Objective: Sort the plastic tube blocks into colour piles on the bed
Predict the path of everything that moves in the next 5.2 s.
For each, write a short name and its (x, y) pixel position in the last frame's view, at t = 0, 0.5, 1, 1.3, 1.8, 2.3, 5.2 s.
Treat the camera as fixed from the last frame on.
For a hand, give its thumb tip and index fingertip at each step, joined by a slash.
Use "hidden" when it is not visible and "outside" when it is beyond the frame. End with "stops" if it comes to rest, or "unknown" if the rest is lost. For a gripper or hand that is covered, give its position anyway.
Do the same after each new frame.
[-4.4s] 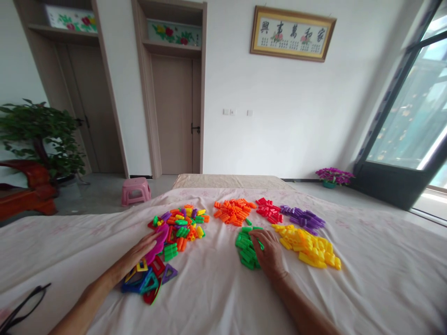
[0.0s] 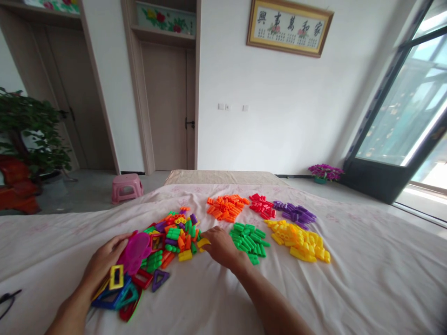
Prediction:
yellow tube block: (203, 243) (221, 224) (295, 217) hidden hidden hidden hidden
right hand: (203, 247)/(201, 239) (221, 230)/(221, 223) (291, 215)/(294, 214) (262, 210)/(258, 207) (202, 245)/(198, 224) (203, 245)/(203, 236) (200, 244)/(194, 233)

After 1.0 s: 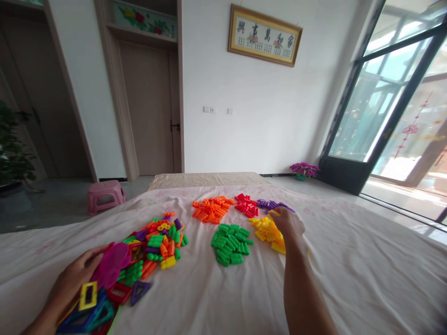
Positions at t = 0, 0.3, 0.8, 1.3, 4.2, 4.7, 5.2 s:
orange tube block: hidden hidden hidden hidden (180, 241) (181, 243) (191, 238)
right hand: (271, 211)/(274, 210) (244, 208)/(241, 205) (186, 248)/(182, 228) (187, 249)/(187, 239) (184, 248)/(178, 237) (184, 249)/(180, 238) (191, 242)/(190, 236)

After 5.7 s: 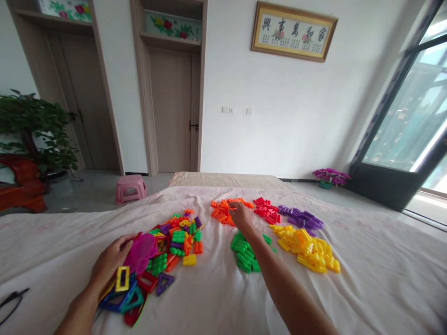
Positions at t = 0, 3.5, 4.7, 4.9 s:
orange tube block: (198, 248) (225, 219) hidden hidden
right hand: (231, 211)/(228, 206) (228, 221)/(222, 217) (224, 220)/(220, 214) (203, 235)/(198, 234)

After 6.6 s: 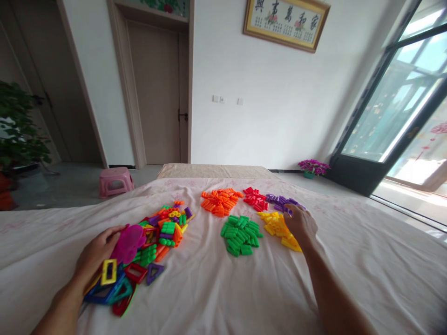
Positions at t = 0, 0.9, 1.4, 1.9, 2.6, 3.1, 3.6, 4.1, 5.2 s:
orange tube block: (177, 235) (182, 233) (219, 200) hidden hidden hidden hidden hidden hidden
green tube block: (166, 242) (166, 242) (166, 242) (166, 242) (193, 222) hidden hidden hidden hidden
green tube block: (148, 255) (148, 255) (148, 255) (148, 255) (148, 255) (148, 255) (148, 255) (172, 237) hidden
bunch of magnetic tiles with magenta plastic piece: (120, 266) (135, 262) (133, 265) stops
left hand: (120, 231)/(123, 227) (136, 223)/(137, 220) (129, 228)/(131, 224) stops
right hand: (288, 212)/(286, 205) (189, 231)/(182, 228) (219, 204)/(217, 196) (183, 235)/(176, 234) (200, 221)/(193, 218) (246, 210)/(244, 213) (178, 248)/(167, 240) (177, 248)/(172, 236) (208, 221)/(201, 219)

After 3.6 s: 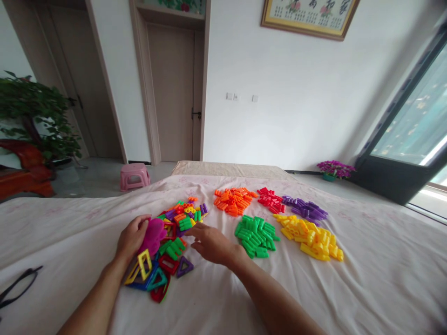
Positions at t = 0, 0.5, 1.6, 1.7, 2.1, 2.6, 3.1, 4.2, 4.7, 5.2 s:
green tube block: (175, 248) (192, 235) hidden hidden hidden hidden hidden hidden hidden hidden
green tube block: (185, 223) (185, 223) (185, 223) (185, 223) (183, 224) (193, 226) (239, 215) hidden hidden hidden
purple tube block: hidden hidden hidden hidden hidden (184, 233) (184, 233) (186, 233) (277, 199) hidden
right hand: (193, 244)/(183, 236) (192, 244)/(187, 232) (223, 220)/(215, 217) (208, 228)/(199, 219) (184, 240)/(181, 222) (193, 231)/(194, 227) (238, 205)/(239, 212) (193, 239)/(188, 238) (280, 202)/(276, 200) (285, 204)/(280, 197)

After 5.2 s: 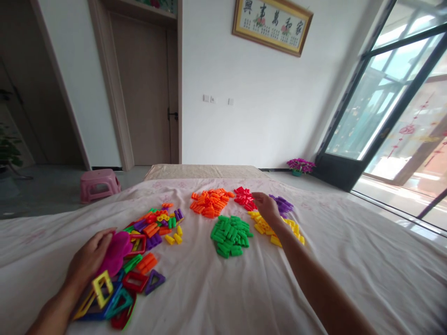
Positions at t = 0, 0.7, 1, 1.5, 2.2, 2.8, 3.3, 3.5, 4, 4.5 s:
yellow tube block: (177, 239) (177, 239) (177, 239) (177, 239) (177, 239) (193, 223) (242, 207) (262, 207) hidden hidden
bunch of magnetic tiles with magenta plastic piece: hidden (142, 266) (144, 265) (140, 268) (139, 273) (137, 275) stops
right hand: (257, 201)/(253, 195) (200, 250)/(194, 247) (201, 250)/(200, 251) (203, 249)/(203, 252) (197, 243)/(196, 244) (197, 225)/(197, 223) (243, 208)/(242, 209) (261, 207)/(259, 206) (275, 204)/(273, 201) (207, 219)/(201, 220)

